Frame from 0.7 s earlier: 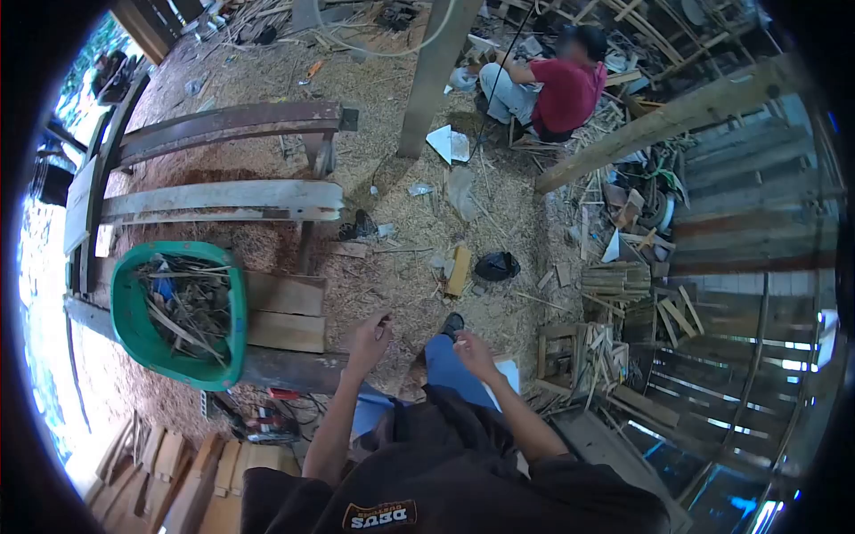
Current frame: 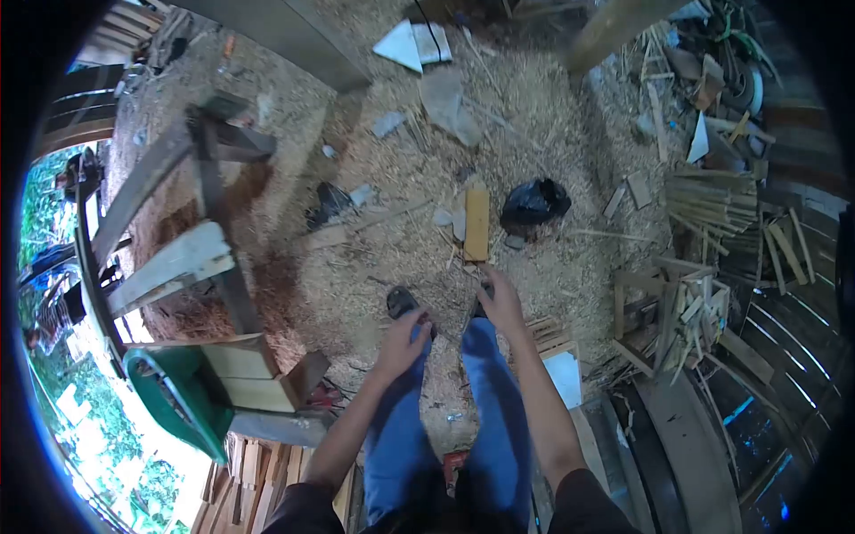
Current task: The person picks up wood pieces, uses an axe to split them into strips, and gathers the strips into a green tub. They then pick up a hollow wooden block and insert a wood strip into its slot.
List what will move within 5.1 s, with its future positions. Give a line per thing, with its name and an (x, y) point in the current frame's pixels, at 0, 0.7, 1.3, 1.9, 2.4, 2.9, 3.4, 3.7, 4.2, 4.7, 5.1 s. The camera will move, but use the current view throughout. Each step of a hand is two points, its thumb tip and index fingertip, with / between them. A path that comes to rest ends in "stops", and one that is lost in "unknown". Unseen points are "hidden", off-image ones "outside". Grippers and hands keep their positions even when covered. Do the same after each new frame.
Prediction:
yellow slotted wooden block: (476, 224) (476, 224) (474, 223) (446, 211) (442, 213) (415, 197) (412, 191) (414, 192) (433, 233) (445, 196) (447, 202)
small clear plastic scrap: (458, 224) (443, 207) (410, 217) (423, 227) hidden hidden hidden hidden hidden (421, 231) (421, 231)
thin grey stick: hidden hidden hidden (445, 215) (444, 215) (426, 209) hidden hidden hidden hidden hidden
left hand: (428, 326)/(427, 308) (425, 235)/(425, 216) (403, 223)/(408, 211) (429, 227)/(425, 204) (439, 231)/(427, 201) (421, 214)/(401, 200) (412, 206)/(396, 198) (416, 210)/(397, 194) (433, 246)/(433, 228) (402, 220)/(399, 203) (402, 222)/(404, 211)
right hand: (480, 293)/(486, 269) (451, 218)/(451, 209) (464, 230)/(483, 203) (443, 225)/(467, 193) (439, 229)/(460, 194) (435, 232)/(443, 228) (471, 213)/(475, 213) (453, 216)/(461, 192) (458, 243)/(446, 213) (459, 221)/(467, 192) (461, 224)/(467, 197)

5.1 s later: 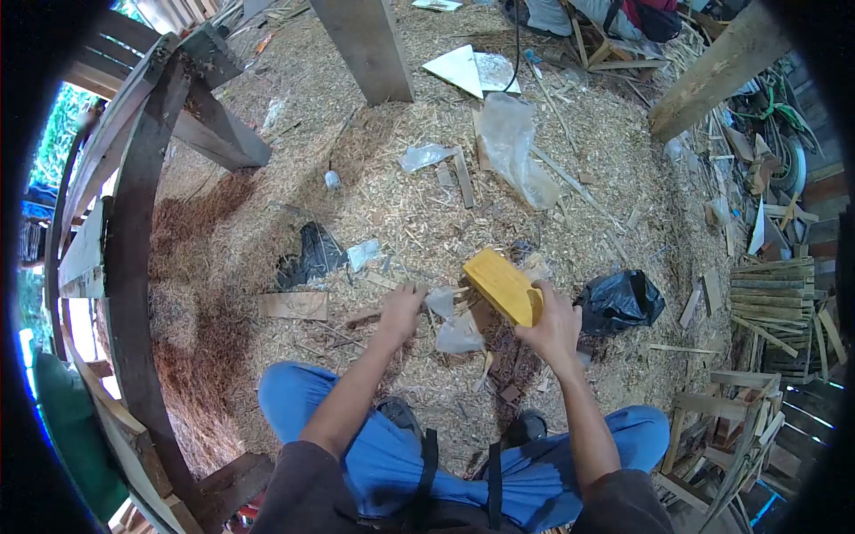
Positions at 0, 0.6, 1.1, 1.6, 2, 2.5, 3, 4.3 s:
yellow slotted wooden block: (504, 287) (513, 270) (568, 247) hidden hidden hidden hidden outside
flat wood strip: (406, 306) (434, 279) (376, 291) hidden hidden (72, 442) (72, 442) hidden
left hand: (419, 309)/(425, 293) (428, 290)/(439, 271) (455, 323)/(465, 287) unknown
right hand: (522, 327)/(539, 283) (529, 317)/(548, 275) (570, 341)/(622, 292) unknown

